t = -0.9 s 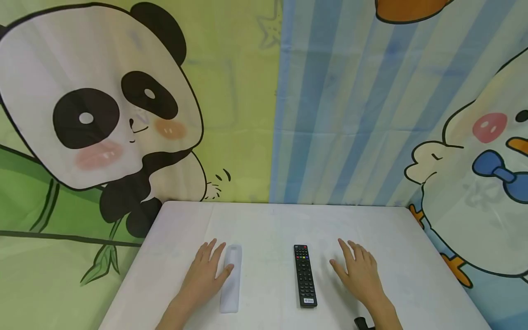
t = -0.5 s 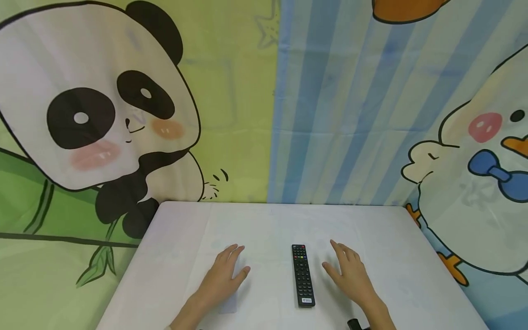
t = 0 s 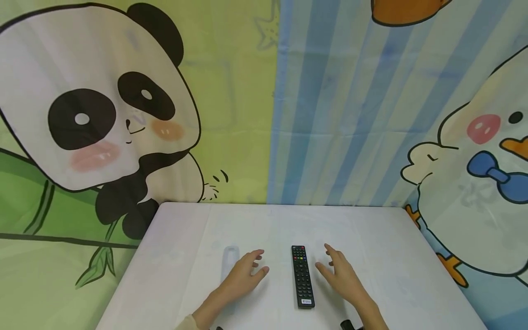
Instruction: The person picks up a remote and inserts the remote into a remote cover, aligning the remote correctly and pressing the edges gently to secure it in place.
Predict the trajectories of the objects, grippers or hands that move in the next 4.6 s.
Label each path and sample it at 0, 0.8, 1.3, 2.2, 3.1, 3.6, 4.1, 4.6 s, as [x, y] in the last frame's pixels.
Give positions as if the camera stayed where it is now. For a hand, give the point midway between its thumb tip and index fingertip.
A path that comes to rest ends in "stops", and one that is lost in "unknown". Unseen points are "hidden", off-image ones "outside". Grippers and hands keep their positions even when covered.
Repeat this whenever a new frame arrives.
black remote control: [303, 277] [303, 277] [302, 277] [282, 269] [275, 264] [276, 256] stops
left hand: [264, 261] [286, 271] [294, 274] [274, 268] [266, 263] [262, 262] [265, 258] [270, 259]
right hand: [320, 255] [313, 262] [308, 264] [286, 261] [277, 258] [279, 255] [279, 259] [280, 262]

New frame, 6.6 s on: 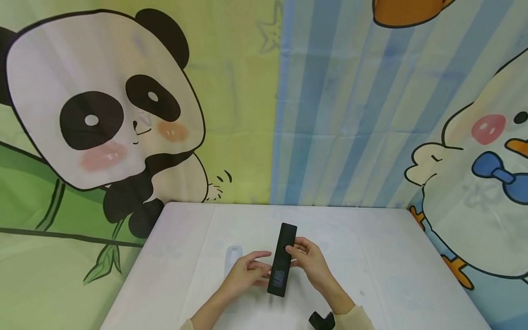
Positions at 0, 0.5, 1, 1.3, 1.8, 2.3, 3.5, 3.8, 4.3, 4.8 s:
black remote control: [282, 259] [276, 247] [259, 234] [252, 232] [246, 233] [243, 235] [248, 231] [259, 230] [264, 233] [265, 233]
translucent silicone remote cover: [231, 263] [231, 263] [231, 263] [231, 263] [231, 263] [231, 263] [224, 275] [236, 277] [251, 280] [255, 282]
left hand: [267, 262] [225, 257] [219, 258] [221, 259] [223, 258] [224, 258] [232, 253] [241, 252] [253, 254] [256, 258]
right hand: [285, 246] [279, 235] [262, 223] [254, 221] [248, 223] [245, 225] [250, 220] [261, 219] [267, 220] [266, 220]

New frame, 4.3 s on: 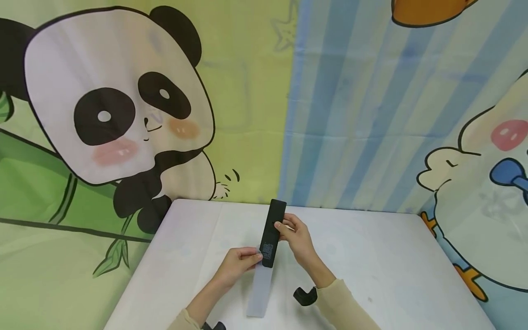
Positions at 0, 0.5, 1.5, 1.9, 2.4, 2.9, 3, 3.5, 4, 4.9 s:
black remote control: [271, 234] [272, 234] [261, 223] [262, 225] [268, 227] [267, 226] [268, 226] [270, 229] [270, 229] [276, 234]
translucent silicone remote cover: [262, 284] [265, 285] [265, 274] [266, 275] [268, 276] [265, 277] [265, 279] [268, 282] [267, 284] [271, 292]
right hand: [274, 221] [273, 220] [273, 257] [273, 258] [276, 260] [275, 262] [275, 262] [277, 262] [275, 253] [277, 237]

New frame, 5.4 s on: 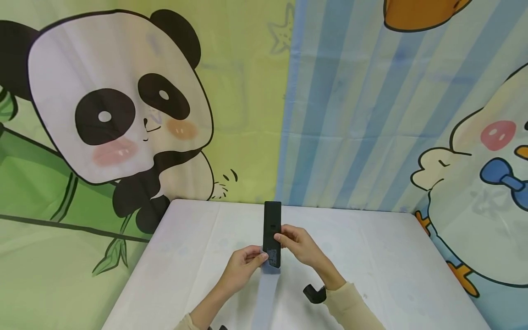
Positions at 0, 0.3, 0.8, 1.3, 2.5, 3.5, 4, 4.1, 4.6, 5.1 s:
black remote control: [272, 236] [271, 236] [267, 233] [262, 231] [264, 228] [270, 236] stops
translucent silicone remote cover: [267, 290] [265, 288] [264, 282] [261, 280] [261, 279] [264, 286] [264, 284] [263, 284] [263, 279] [260, 279]
left hand: [265, 255] [265, 253] [262, 250] [258, 249] [261, 247] [262, 251] [262, 249] [262, 248] [260, 243] [262, 240]
right hand: [273, 240] [272, 241] [273, 238] [272, 256] [273, 238] [270, 231] stops

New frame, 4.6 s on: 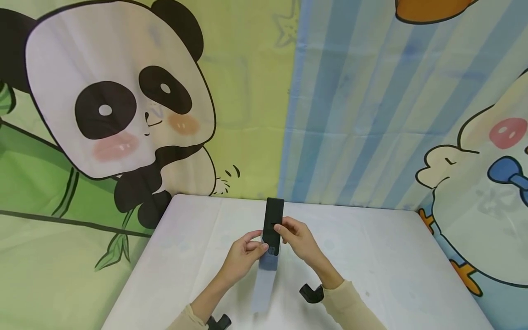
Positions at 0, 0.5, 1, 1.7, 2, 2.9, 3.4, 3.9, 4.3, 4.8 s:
black remote control: [271, 234] [271, 236] [265, 228] [271, 234] [270, 231] [281, 230] [279, 233] [276, 232] [276, 239] [268, 238]
translucent silicone remote cover: [266, 277] [263, 277] [264, 271] [269, 275] [271, 272] [272, 269] [275, 272] [271, 267] [273, 274] [268, 276]
right hand: [272, 229] [273, 230] [275, 246] [278, 240] [277, 241] [281, 219] [275, 221] [274, 222] [272, 228] [276, 233]

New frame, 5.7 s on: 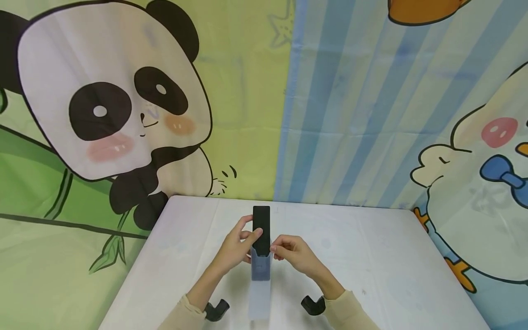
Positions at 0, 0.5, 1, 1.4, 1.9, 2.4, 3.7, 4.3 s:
black remote control: [261, 243] [262, 240] [261, 242] [266, 243] [272, 239] [273, 241] [274, 250] [267, 247]
translucent silicone remote cover: [261, 282] [263, 279] [262, 279] [269, 279] stops
left hand: [257, 225] [257, 221] [255, 224] [259, 226] [260, 244] [261, 247] [263, 241] [263, 235]
right hand: [270, 252] [270, 241] [268, 243] [266, 230] [272, 226] [272, 227] [272, 235] [274, 234]

